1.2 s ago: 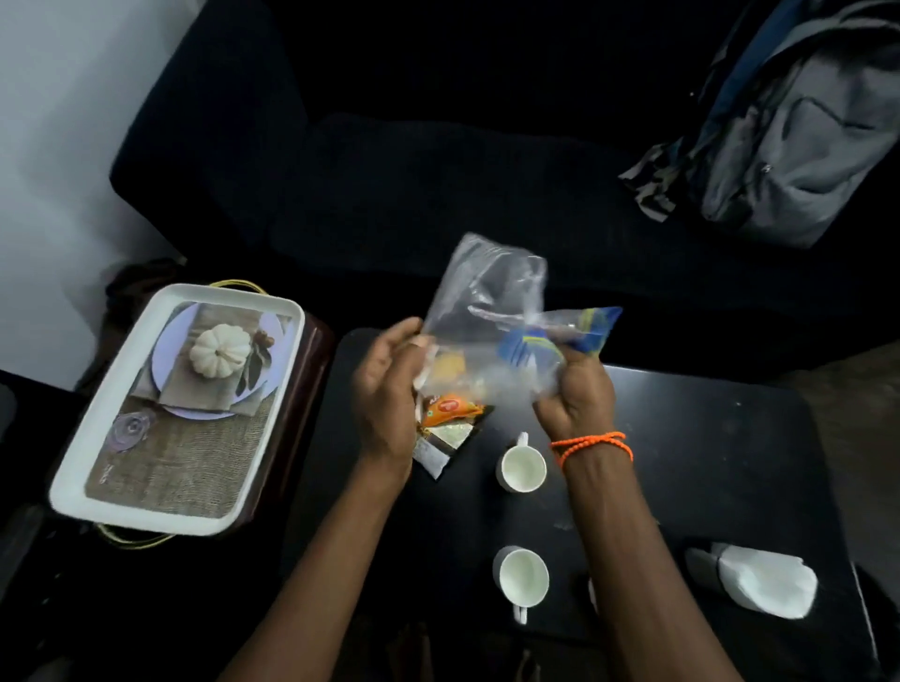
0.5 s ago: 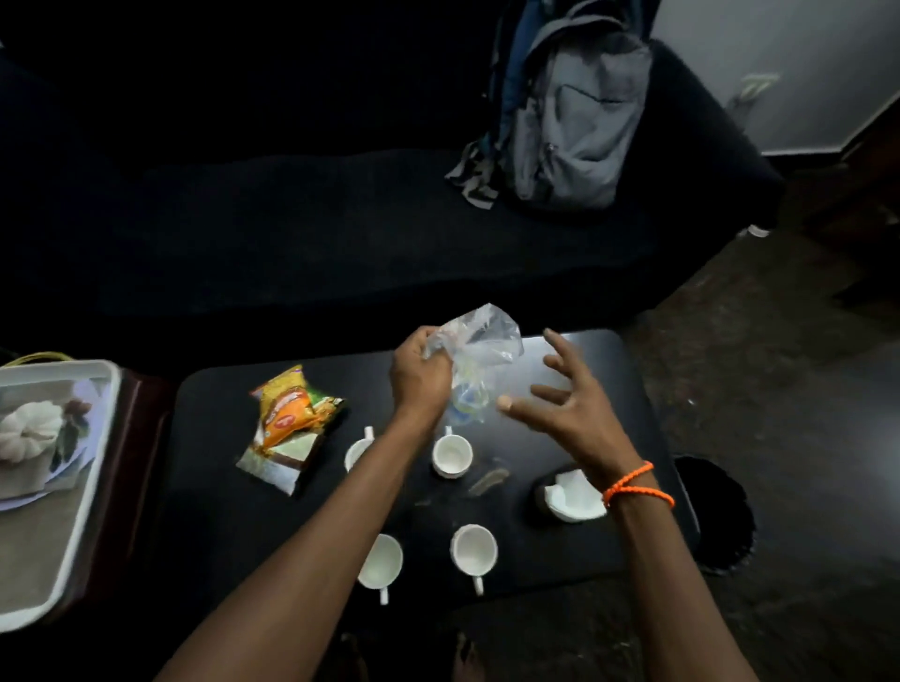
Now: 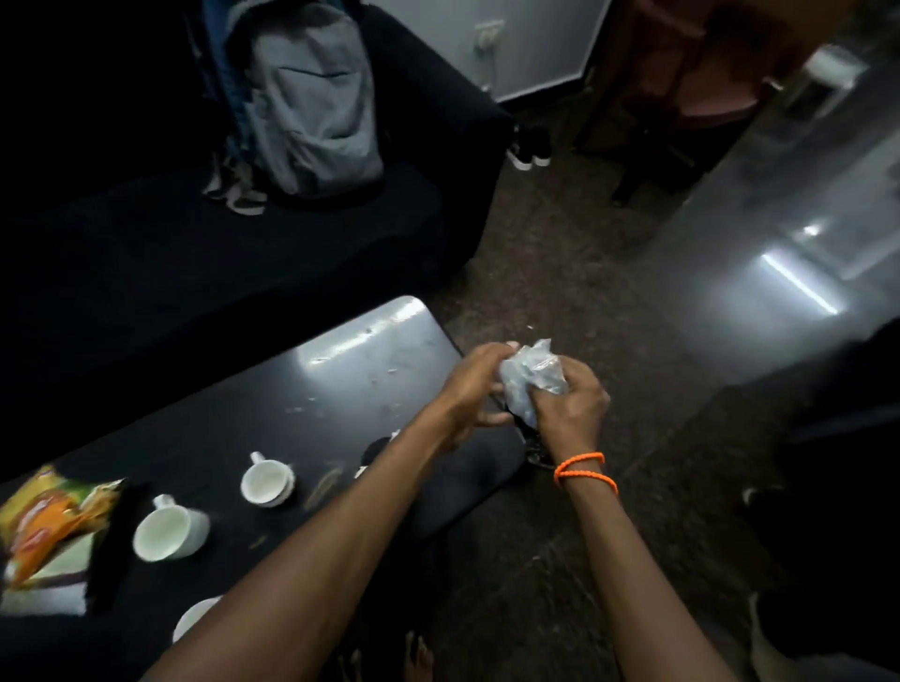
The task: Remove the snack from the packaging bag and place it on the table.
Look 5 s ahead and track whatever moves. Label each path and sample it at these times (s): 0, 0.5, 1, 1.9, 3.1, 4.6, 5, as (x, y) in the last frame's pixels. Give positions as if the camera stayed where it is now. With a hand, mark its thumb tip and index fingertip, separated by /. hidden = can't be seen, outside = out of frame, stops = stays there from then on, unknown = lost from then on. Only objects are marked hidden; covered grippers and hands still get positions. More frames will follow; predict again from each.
clear plastic packaging bag: (532, 377) (621, 359) (536, 417) hidden hidden hidden hidden
orange and yellow snack packet: (45, 520) (45, 520) (45, 520) (36, 518) (263, 407) (287, 400) (287, 400)
green snack packet: (96, 499) (96, 499) (96, 499) (96, 499) (96, 499) (72, 468) (155, 439)
left hand: (515, 351)/(522, 358) (583, 384)/(571, 349) (452, 384)/(454, 367) outside (245, 412)/(225, 393) (44, 480)/(38, 469) (160, 454)/(143, 424)
right hand: (532, 379)/(536, 360) (597, 392)/(600, 368) (486, 410)/(488, 375) (39, 517)/(53, 487) (265, 411)/(277, 381) (74, 484)/(105, 450) (164, 453)/(190, 423)

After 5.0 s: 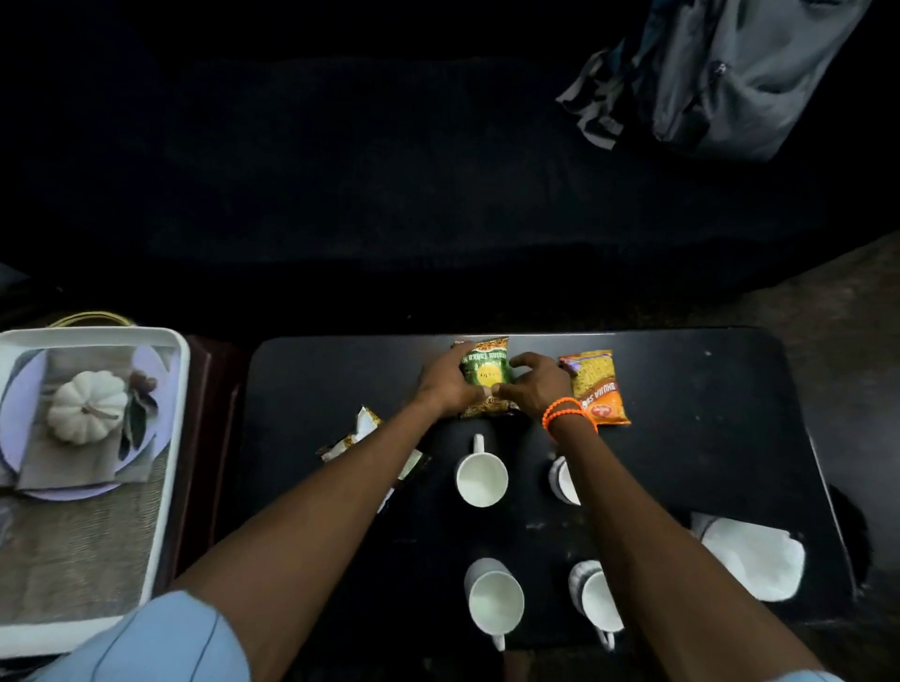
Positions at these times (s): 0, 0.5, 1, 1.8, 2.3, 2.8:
green snack packet: (487, 374) (504, 386) stops
brown and yellow snack packet with pale back: (366, 447) (366, 447) (378, 457) (407, 390) stops
left hand: (490, 394)/(471, 348) (500, 410)/(492, 349) (346, 425)/(324, 419) (373, 370)/(379, 369) (393, 397)/(388, 353) (390, 403)/(384, 365)
right hand: (490, 393)/(510, 368) (513, 406)/(526, 361) (374, 436)/(391, 414) (397, 432)/(395, 411) (423, 415)/(410, 374) (424, 401)/(412, 378)

